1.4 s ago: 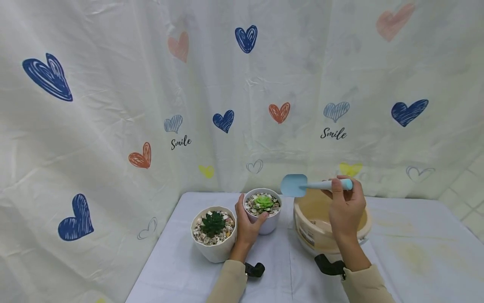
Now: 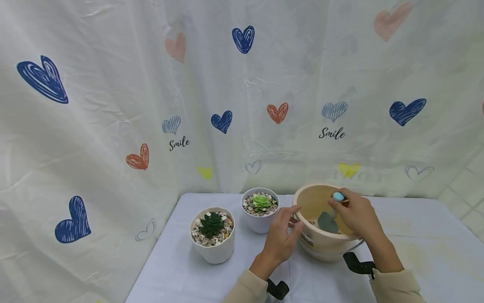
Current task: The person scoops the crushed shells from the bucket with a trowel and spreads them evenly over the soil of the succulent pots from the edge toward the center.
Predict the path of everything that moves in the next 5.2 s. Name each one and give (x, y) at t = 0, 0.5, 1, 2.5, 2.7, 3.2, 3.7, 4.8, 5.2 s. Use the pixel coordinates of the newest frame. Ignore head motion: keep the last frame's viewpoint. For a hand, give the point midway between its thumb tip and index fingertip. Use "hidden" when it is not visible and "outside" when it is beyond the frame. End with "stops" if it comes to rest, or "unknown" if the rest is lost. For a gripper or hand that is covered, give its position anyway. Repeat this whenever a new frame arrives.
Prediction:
light blue trowel: (332, 213) (330, 216) (326, 216) (339, 200) (338, 198) (326, 190) (314, 189) (303, 188) (302, 187)
left hand: (308, 215) (307, 215) (307, 215) (293, 206) (281, 203) (273, 201) (266, 201) stops
right hand: (337, 199) (335, 200) (335, 199) (377, 187) (379, 185) (364, 178) (347, 178) (331, 174) (327, 174)

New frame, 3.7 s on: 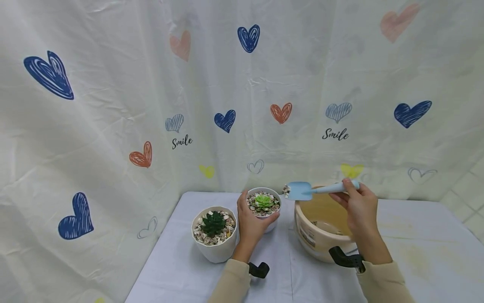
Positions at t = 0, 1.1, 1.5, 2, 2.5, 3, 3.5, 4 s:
light blue trowel: (317, 190) (306, 189) (305, 188) (301, 189) stops
right hand: (350, 179) (334, 175) (330, 175) (324, 176) (321, 177) (316, 179) (316, 180) (323, 180)

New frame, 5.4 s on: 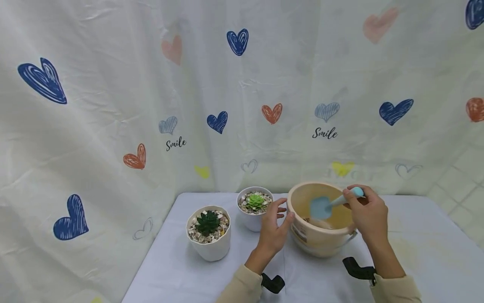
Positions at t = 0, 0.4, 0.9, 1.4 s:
light blue trowel: (334, 203) (330, 211) (332, 215) (337, 219)
right hand: (354, 189) (339, 194) (343, 197) (362, 199)

